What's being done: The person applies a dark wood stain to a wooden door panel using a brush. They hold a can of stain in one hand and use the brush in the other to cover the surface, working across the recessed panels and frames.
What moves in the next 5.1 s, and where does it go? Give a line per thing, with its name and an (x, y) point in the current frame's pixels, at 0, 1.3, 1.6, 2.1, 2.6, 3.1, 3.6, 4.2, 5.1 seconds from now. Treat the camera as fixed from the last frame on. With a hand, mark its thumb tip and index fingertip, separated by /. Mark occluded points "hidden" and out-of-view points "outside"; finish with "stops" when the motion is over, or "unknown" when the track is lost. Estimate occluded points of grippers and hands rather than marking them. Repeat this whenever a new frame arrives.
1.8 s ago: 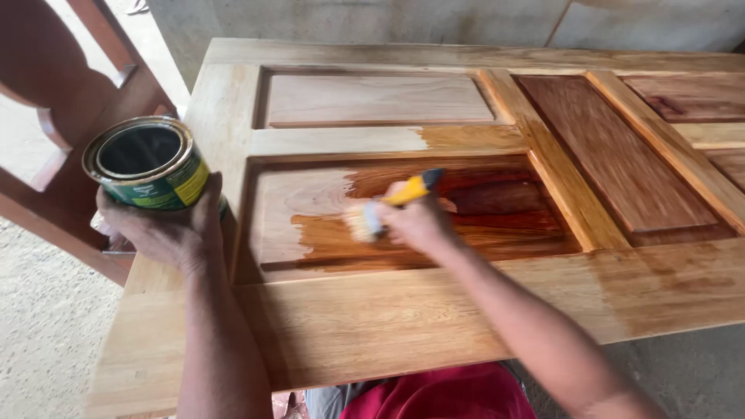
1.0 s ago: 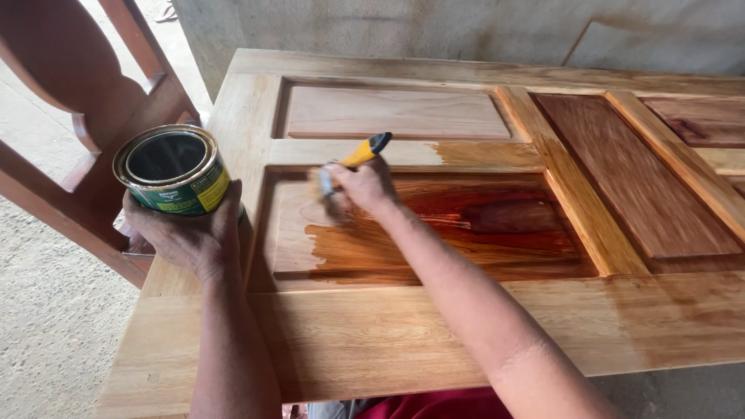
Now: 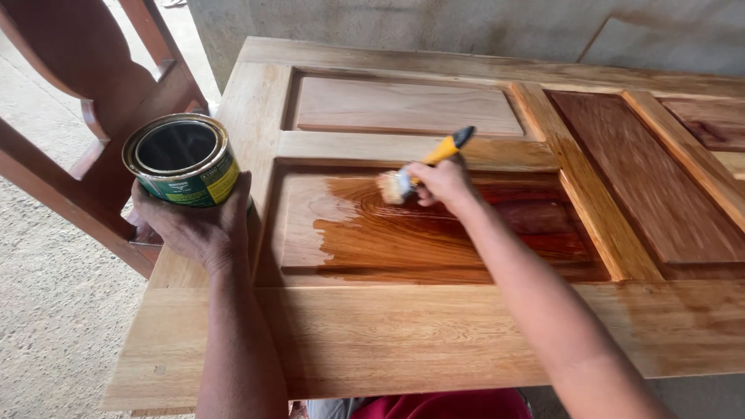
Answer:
green and yellow can of wood stain: (187, 171) (185, 169) (186, 176) (171, 176) (166, 181) (160, 182) (165, 163) (171, 163) (158, 159)
yellow-handled paintbrush: (430, 161) (547, 185) (364, 203) (465, 149) (328, 134) (416, 148) (339, 176) (476, 144) (451, 147)
left hand: (247, 182)/(146, 176) (241, 187)/(147, 176) (243, 197)/(152, 182) (237, 189)/(131, 183) (232, 190)/(123, 185) (228, 190)/(114, 188) (234, 186)/(126, 171) (238, 179)/(133, 172) (227, 177)/(113, 170)
right hand: (411, 168)/(415, 171) (527, 196)/(540, 198) (357, 208)/(369, 208) (455, 169)/(454, 162) (315, 151)/(312, 149) (406, 171)/(405, 166) (339, 178)/(353, 178) (458, 149)/(468, 154) (433, 145)/(446, 154)

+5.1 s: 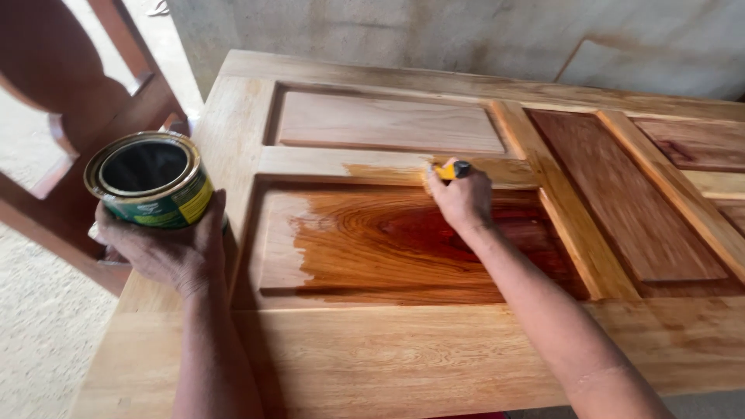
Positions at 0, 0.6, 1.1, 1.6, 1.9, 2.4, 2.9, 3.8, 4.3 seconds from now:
green and yellow can of wood stain: (154, 187) (128, 193) (114, 189) (111, 207) (102, 208) (82, 200) (83, 200) (90, 202) (97, 194)
yellow-handled paintbrush: (446, 172) (299, 158) (280, 243) (273, 251) (277, 245) (252, 256) (260, 278) (274, 298) (266, 290)
left hand: (223, 203)/(109, 199) (198, 199)/(68, 208) (187, 196)/(62, 195) (183, 212)/(62, 213) (173, 212)/(47, 220) (159, 208)/(25, 210) (161, 208)/(25, 213) (169, 209)/(32, 215) (177, 205)/(34, 207)
right hand: (428, 170)/(441, 178) (275, 156)/(278, 163) (260, 256)/(266, 263) (259, 269)/(265, 269) (263, 268)/(274, 259) (236, 289)/(241, 276) (232, 300)/(238, 285) (246, 310)/(254, 304) (243, 302)/(251, 298)

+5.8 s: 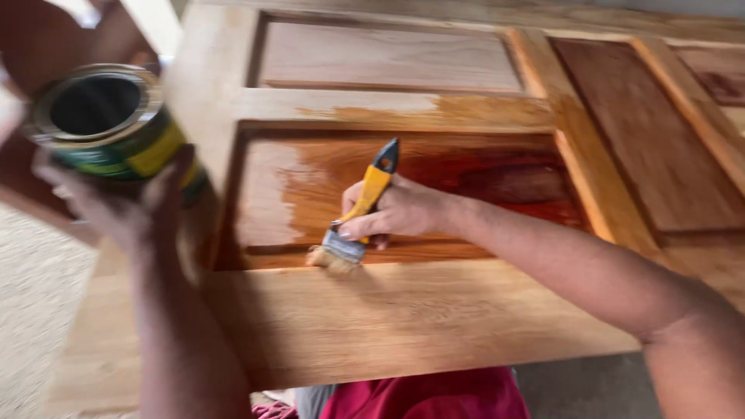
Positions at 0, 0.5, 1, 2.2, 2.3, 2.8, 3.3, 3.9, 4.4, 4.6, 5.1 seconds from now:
green and yellow can of wood stain: (114, 134) hidden hidden outside outside outside outside outside outside outside outside
yellow-handled paintbrush: (361, 207) (588, 241) (553, 280) (235, 284) (237, 253) (205, 298) (218, 234) (209, 204) (197, 250) (202, 309) (257, 207)
right hand: (345, 234)/(357, 232) (572, 266)/(582, 267) (557, 296)/(573, 297) (208, 296)/(222, 305) (202, 267)/(210, 276) (170, 318)/(185, 321) (196, 232)/(205, 229) (191, 214)/(200, 219) (184, 246)/(199, 244) (178, 307)/(204, 312) (242, 202)/(242, 212)

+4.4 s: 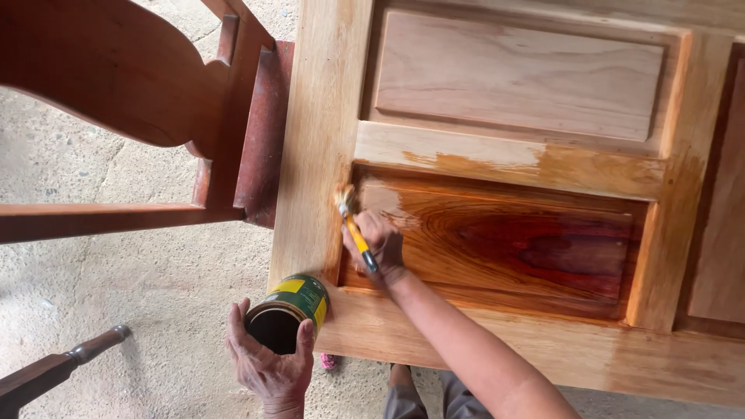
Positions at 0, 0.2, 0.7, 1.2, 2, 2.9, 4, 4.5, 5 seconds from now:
green and yellow can of wood stain: (286, 313) (286, 315) (283, 314) (283, 316) (272, 315) (271, 318) (249, 339) stops
yellow-handled paintbrush: (355, 230) (359, 268) (389, 178) (391, 204) (411, 187) (413, 167) (330, 236) (322, 230) (362, 166)
left hand: (312, 319)/(231, 306) (312, 319)/(235, 305) (312, 320)/(233, 309) (312, 317)/(233, 304) (308, 318)/(225, 306) (306, 318)/(223, 306) (291, 326)/(211, 322) stops
right hand: (347, 225)/(356, 227) (347, 265)/(360, 269) (379, 173)/(378, 178) (379, 197)/(384, 196) (391, 181)/(394, 184) (388, 164)/(393, 169) (341, 246)/(328, 236) (334, 234)/(324, 222) (359, 179)/(361, 171)

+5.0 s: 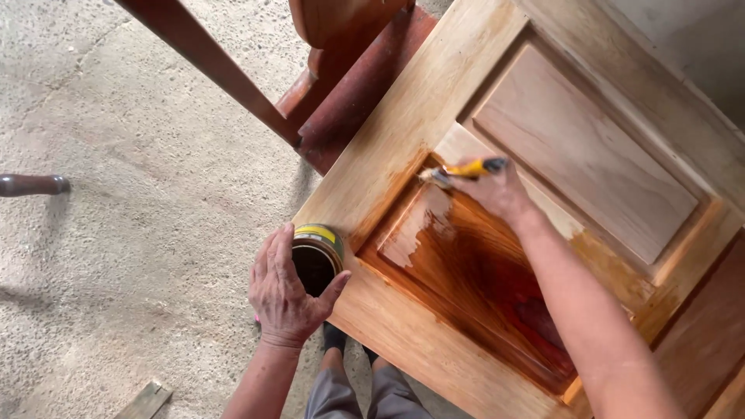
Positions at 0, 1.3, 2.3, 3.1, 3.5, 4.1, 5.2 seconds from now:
green and yellow can of wood stain: (312, 258) (329, 261) (348, 262) (343, 271) (367, 284) (358, 284) (357, 275)
yellow-handled paintbrush: (461, 171) (479, 201) (430, 240) (419, 291) (390, 343) (340, 334) (438, 298)
left hand: (349, 273)/(286, 226) (358, 273)/(298, 224) (346, 311)/(344, 233) (332, 317)/(336, 230) (359, 324)/(376, 253) (347, 318)/(365, 259) (342, 321)/(340, 228)
right hand: (452, 180)/(456, 174) (467, 193)/(472, 203) (422, 237)/(431, 242) (410, 275)/(411, 282) (381, 322)/(391, 323) (349, 330)/(356, 332) (433, 287)/(431, 290)

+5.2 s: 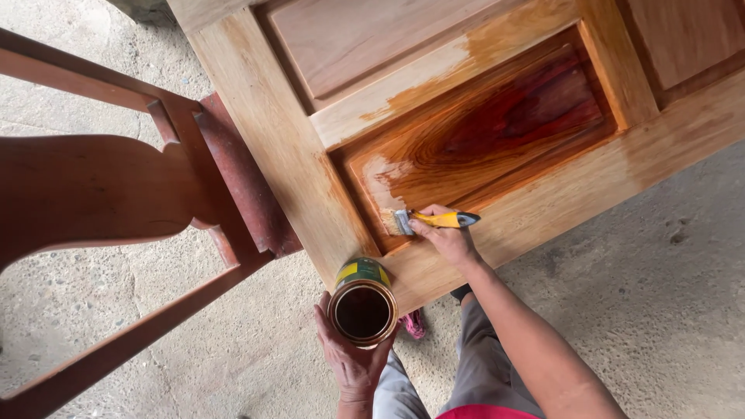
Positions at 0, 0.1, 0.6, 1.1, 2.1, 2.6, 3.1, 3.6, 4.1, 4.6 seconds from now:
yellow-handled paintbrush: (428, 220) (437, 217) (454, 210) (491, 191) (389, 202) (415, 174) (390, 170) (378, 234) (359, 203) (378, 206)
left hand: (397, 326)/(313, 308) (398, 328)/(313, 308) (405, 310)/(327, 285) (402, 306)/(331, 286) (401, 301)/(334, 279) (402, 300)/(334, 275) (402, 300)/(335, 274) (381, 294)/(329, 274) (370, 297)/(329, 278) (368, 296)/(328, 277)
right hand: (416, 222)/(420, 222) (420, 219)/(424, 218) (432, 214)/(436, 214) (468, 192)/(472, 192) (385, 198)/(392, 200) (399, 174)/(404, 176) (383, 167)/(391, 173) (373, 226)/(383, 225) (354, 203)/(362, 202) (374, 217)/(387, 222)

